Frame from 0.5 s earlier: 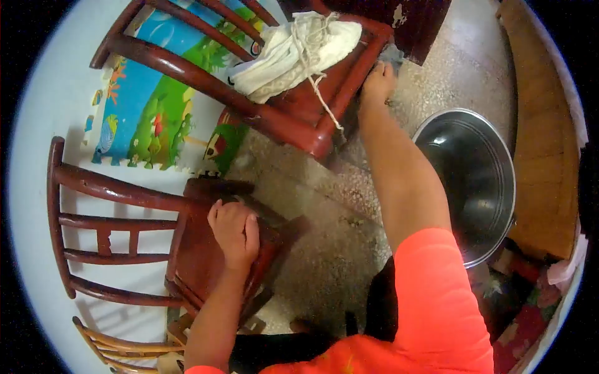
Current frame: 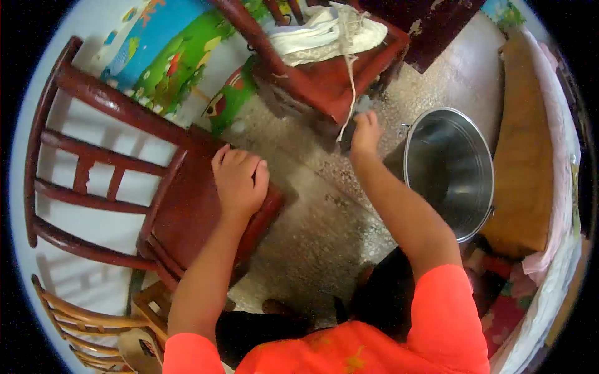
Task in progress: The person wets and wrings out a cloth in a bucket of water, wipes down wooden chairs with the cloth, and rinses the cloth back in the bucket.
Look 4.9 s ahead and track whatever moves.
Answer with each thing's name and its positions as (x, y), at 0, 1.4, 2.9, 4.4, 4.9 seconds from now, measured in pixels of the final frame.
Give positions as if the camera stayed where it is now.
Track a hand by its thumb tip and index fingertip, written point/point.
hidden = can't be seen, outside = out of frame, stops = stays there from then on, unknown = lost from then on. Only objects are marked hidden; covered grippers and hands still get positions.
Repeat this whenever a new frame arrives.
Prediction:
gray wiping cloth: (361, 107) (271, 108) hidden (279, 106) (280, 104)
right hand: (361, 114)/(359, 112) (295, 116)/(285, 107) (266, 111)/(259, 100) (294, 122)/(289, 107) (293, 124)/(292, 110)

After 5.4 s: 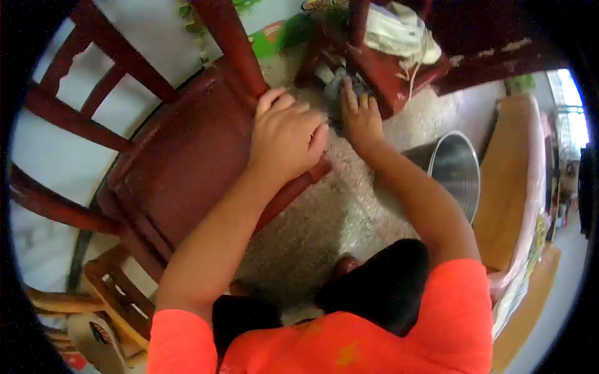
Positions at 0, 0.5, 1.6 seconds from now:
gray wiping cloth: (336, 90) hidden (352, 145)
left hand: (322, 127)/(313, 128) (324, 126)/(313, 128) (376, 88)/(351, 87)
right hand: (351, 109)/(348, 91) (338, 144)/(337, 139) (364, 140)/(367, 133)

